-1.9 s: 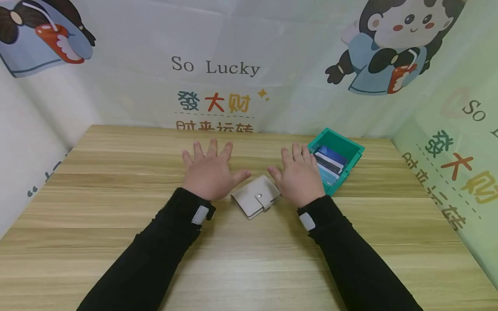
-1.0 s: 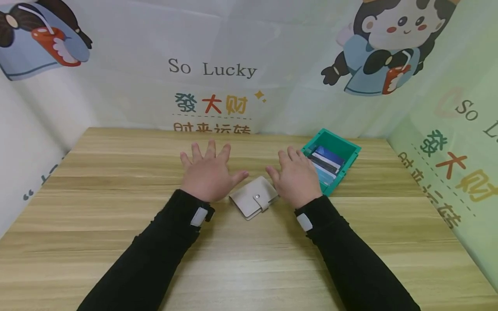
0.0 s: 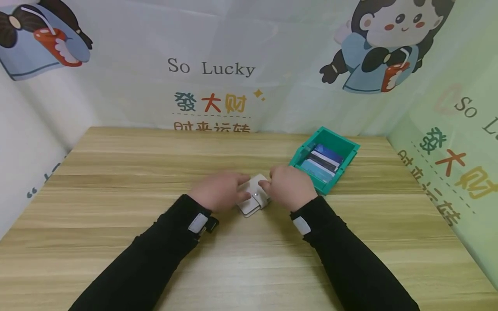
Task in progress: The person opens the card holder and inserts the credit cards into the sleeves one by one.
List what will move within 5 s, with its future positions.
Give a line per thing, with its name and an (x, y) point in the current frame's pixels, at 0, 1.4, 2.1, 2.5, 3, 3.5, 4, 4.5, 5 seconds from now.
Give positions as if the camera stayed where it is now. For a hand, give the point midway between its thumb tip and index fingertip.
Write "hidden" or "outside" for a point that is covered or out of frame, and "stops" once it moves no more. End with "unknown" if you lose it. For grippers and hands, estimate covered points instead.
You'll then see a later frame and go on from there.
beige snap card holder: (252, 195) (249, 217) stops
left hand: (244, 183) (239, 204) (242, 212) (242, 213) (240, 214) (242, 211) (242, 210) (249, 213) (258, 222)
right hand: (261, 184) (245, 204) (244, 212) (244, 211) (243, 211) (246, 212) (261, 212) stops

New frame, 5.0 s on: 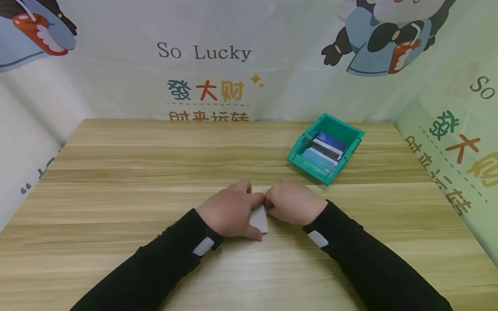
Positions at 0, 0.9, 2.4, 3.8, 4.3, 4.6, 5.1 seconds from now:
beige snap card holder: (250, 213) (247, 215) (240, 208) stops
left hand: (257, 216) (247, 197) (220, 200) (223, 199) stops
right hand: (261, 206) (250, 200) (258, 205) (307, 159) stops

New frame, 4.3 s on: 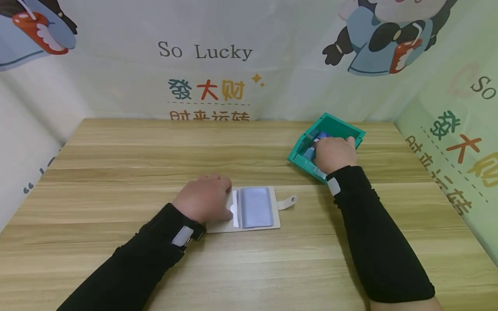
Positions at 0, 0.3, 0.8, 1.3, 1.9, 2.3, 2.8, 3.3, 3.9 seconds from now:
light blue credit card: (310, 154) (310, 154) (310, 154) (311, 155) (313, 155) (314, 153) (315, 146) (293, 145) (249, 170)
left hand: (224, 199) (224, 199) (225, 199) (225, 199) (225, 199) (225, 199) (224, 198) (230, 181) (238, 161)
right hand: (308, 158) (308, 158) (308, 159) (309, 156) (305, 151) (306, 146) (309, 136) (292, 137) (258, 162)

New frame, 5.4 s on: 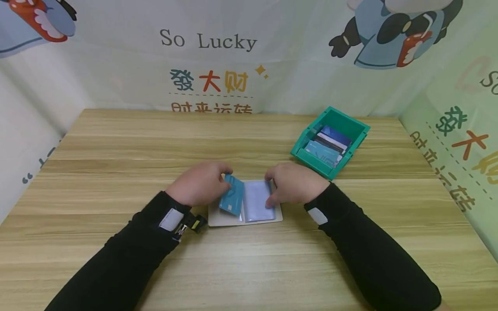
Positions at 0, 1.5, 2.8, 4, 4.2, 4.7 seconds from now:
light blue credit card: (232, 195) (241, 201) (250, 202) (256, 202) stops
left hand: (228, 176) (235, 184) (235, 188) (238, 192) (239, 193) (237, 189)
right hand: (259, 192) (258, 190) (257, 192) (252, 187) (250, 187) (251, 183)

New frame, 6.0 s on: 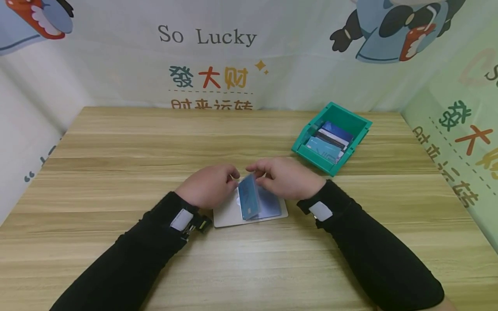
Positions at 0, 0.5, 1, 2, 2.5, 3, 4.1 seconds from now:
light blue credit card: (248, 197) (247, 197) (238, 199) (228, 204) (231, 203) (229, 203) hidden
right hand: (245, 175) (239, 177) (236, 180) (240, 182) (296, 135) (310, 148) (314, 150)

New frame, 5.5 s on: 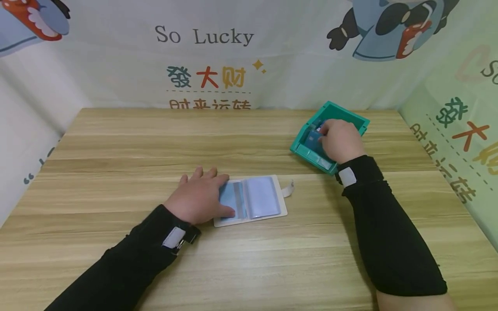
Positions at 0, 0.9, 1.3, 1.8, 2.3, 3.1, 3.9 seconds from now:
light blue credit card: (316, 141) (317, 139) (290, 151) (257, 186) (254, 191) (252, 195) (249, 193)
right hand: (310, 137) (309, 126) (281, 139) (250, 170) (247, 175) stops

